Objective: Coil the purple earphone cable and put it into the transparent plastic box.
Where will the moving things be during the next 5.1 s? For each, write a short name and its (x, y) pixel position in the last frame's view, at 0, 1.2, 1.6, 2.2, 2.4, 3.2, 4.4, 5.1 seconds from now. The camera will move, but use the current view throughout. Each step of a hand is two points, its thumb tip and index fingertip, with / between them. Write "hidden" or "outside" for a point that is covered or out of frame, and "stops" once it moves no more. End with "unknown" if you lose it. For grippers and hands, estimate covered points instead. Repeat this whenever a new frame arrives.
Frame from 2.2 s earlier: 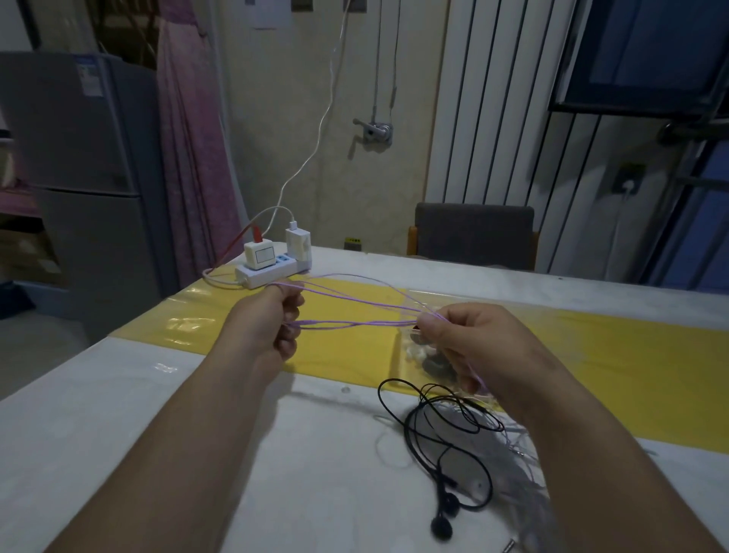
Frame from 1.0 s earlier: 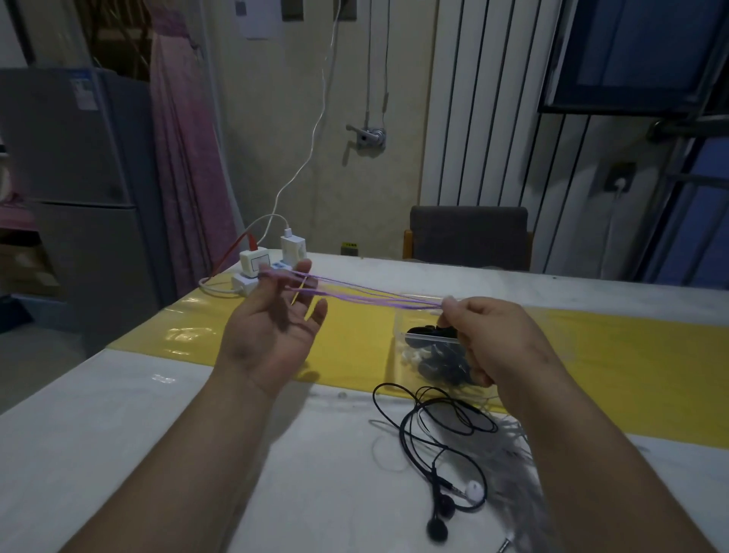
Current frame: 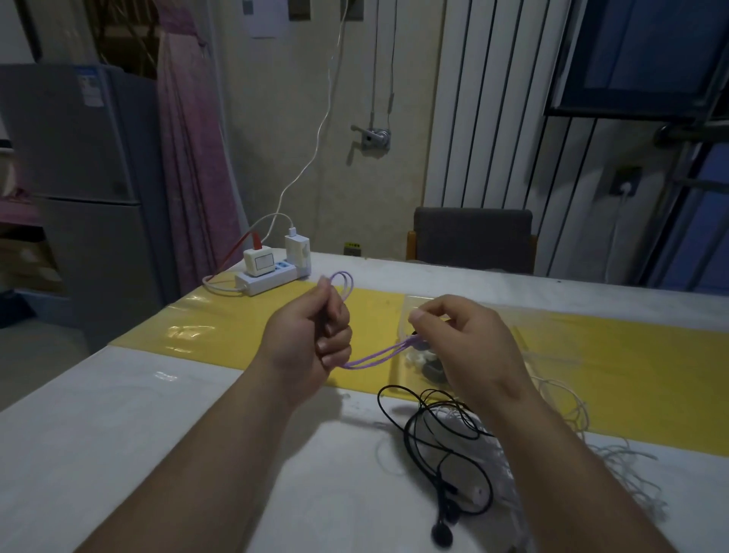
purple earphones: (367, 356) (397, 325) (353, 368) (366, 413) (363, 425) (395, 455) (418, 476) (439, 460)
black earphones: (437, 456) (437, 456) (437, 456) (437, 456) (437, 456) (442, 488) (449, 462) (457, 497)
tangled white earphones: (598, 456) (598, 456) (598, 456) (598, 456) (598, 456) (598, 456) outside (539, 488)
left hand: (329, 281)/(328, 313) (371, 309)/(370, 302) (349, 345)/(354, 345) (364, 381)/(372, 384) (370, 385)/(378, 389) (398, 395)/(402, 381) (410, 407)/(414, 402) (439, 409)/(442, 429)
right hand: (410, 308)/(403, 317) (418, 297)/(435, 335) (346, 387)/(365, 413) (373, 433)/(366, 425) (382, 419)/(376, 417) (416, 400)/(408, 405) (510, 415)/(515, 443) (442, 458)/(474, 423)

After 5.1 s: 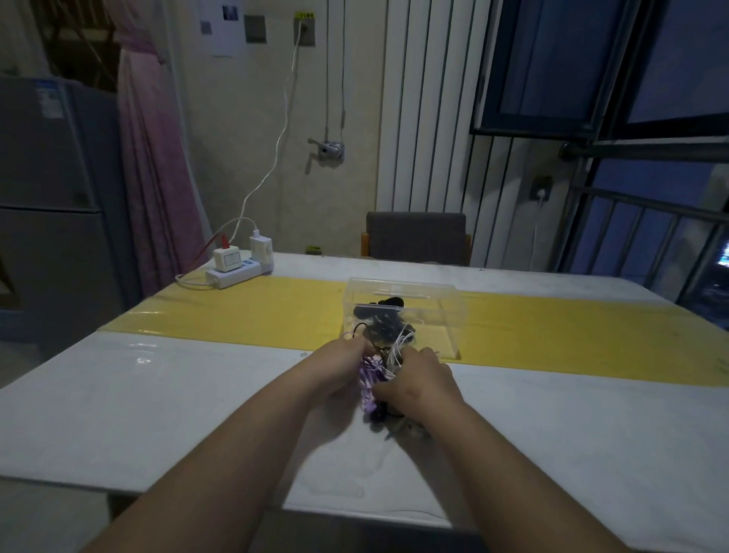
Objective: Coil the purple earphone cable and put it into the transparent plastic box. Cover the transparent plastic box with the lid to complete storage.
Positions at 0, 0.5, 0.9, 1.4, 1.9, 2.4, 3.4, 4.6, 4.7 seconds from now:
purple earphones: (370, 385) (359, 391) (367, 393) (364, 380) (385, 385) (383, 371) (395, 303) (366, 308) (371, 310)
black earphones: (380, 405) (370, 371) (373, 374) (357, 364) (379, 371) (380, 358) (399, 293) (368, 282) (369, 282)
tangled white earphones: (400, 353) (384, 349) (387, 347) (373, 347) (391, 367) (390, 356) (402, 295) (381, 302) (382, 296)
left hand: (368, 348)/(370, 362) (333, 368)/(340, 376) (332, 382)/(359, 383) (355, 383)/(370, 326) (376, 379)/(362, 373) (375, 359)/(370, 352) (391, 306)/(385, 295) (344, 295)/(346, 301) (348, 292)/(349, 298)
right hand: (372, 384)/(397, 363) (370, 382)/(377, 381) (360, 396)/(368, 383) (372, 393)/(371, 380) (385, 394)/(394, 373) (389, 381)/(394, 367) (412, 315)/(414, 314) (376, 311)/(361, 305) (377, 293)/(371, 295)

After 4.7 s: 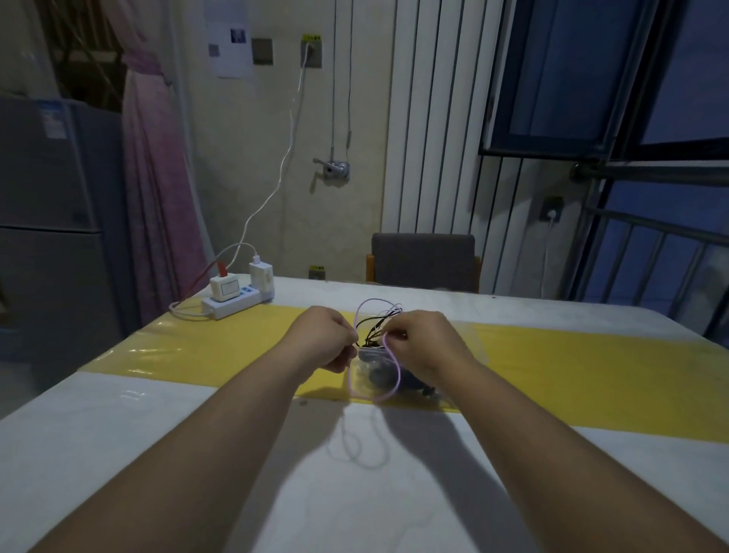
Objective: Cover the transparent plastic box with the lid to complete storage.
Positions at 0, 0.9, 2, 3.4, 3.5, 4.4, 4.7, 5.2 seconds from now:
purple earphones: (378, 356) (412, 322) (410, 356) (417, 354) (418, 353) (414, 349) (401, 380) (401, 380)
black earphones: (377, 328) (399, 332) (391, 330) (366, 365) stops
tangled white earphones: (391, 340) (416, 327) (420, 326) (424, 321) (422, 319) (421, 321) (417, 337) (417, 337)
transparent plastic box with hinged lid: (399, 374) (399, 374) (399, 374) (399, 374) (399, 374) (399, 374) (399, 374) (412, 368)
left hand: (353, 334)/(354, 342) (381, 309)/(383, 309) (365, 336)/(377, 332) (380, 344)/(411, 347) (389, 356)/(403, 354) (389, 332)/(394, 342) (371, 298)/(381, 305) (364, 308)/(363, 316)
right hand: (386, 336)/(378, 337) (428, 324)/(414, 317) (422, 345)/(423, 343) (431, 323)/(425, 338) (423, 324)/(422, 339) (434, 334)/(421, 333) (449, 313)/(448, 317) (454, 323)/(451, 341)

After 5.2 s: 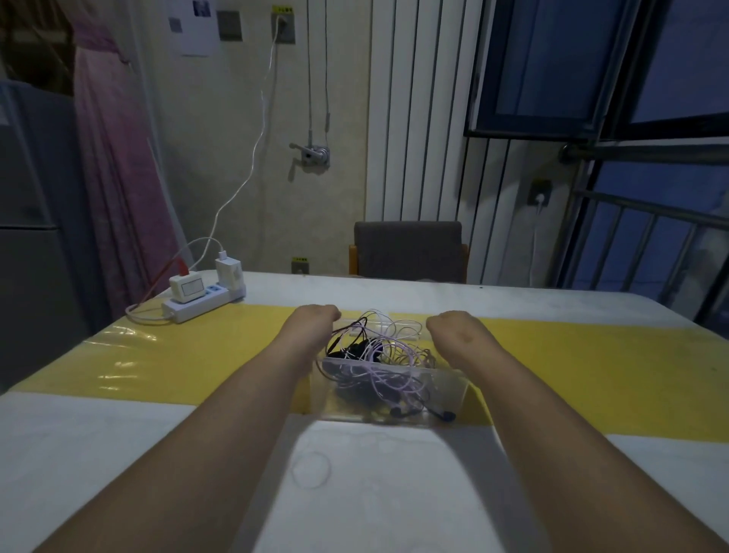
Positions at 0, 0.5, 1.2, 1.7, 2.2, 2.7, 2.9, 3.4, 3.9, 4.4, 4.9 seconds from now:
transparent plastic box with hinged lid: (388, 377) (372, 393) (372, 385) (372, 385) (370, 383) stops
left hand: (336, 309)/(336, 317) (330, 308)/(321, 314) (292, 289)/(301, 303) (269, 288)/(300, 290) (302, 344)/(313, 322) (326, 330)/(323, 307) (329, 343)/(322, 302) (330, 358)/(325, 305) (341, 397)/(356, 334) (345, 387)/(354, 330) (336, 336)/(344, 325)
right hand: (437, 322)/(434, 342) (431, 321)/(422, 325) (430, 320)/(442, 297) (467, 289)/(438, 307) (434, 344)/(430, 323) (412, 331)/(420, 313) (405, 338)/(418, 308) (399, 351)/(418, 310) (374, 392)/(369, 339) (381, 386)/(371, 343) (371, 360)/(370, 353)

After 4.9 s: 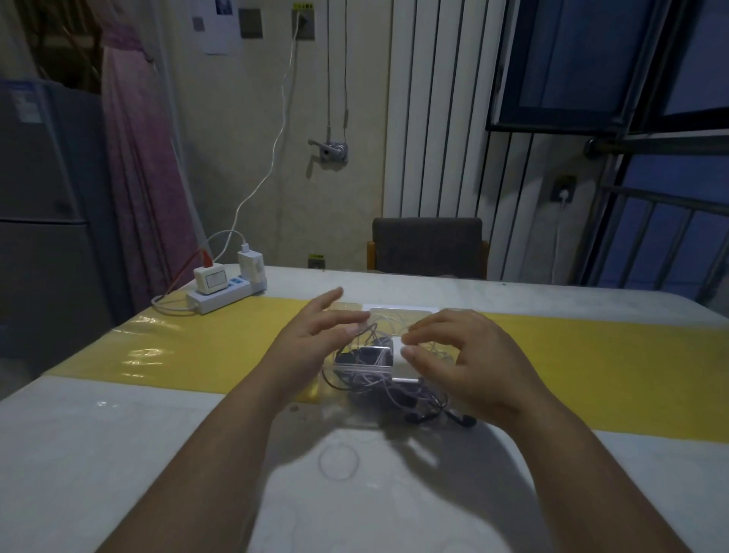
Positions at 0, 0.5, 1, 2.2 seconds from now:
left hand: (364, 325)/(372, 315) (362, 336)/(373, 312) (364, 330)/(340, 284) (343, 309)/(334, 292)
right hand: (403, 349)/(400, 343) (392, 372)/(390, 313) (423, 321)/(425, 323) (464, 317)/(453, 317)

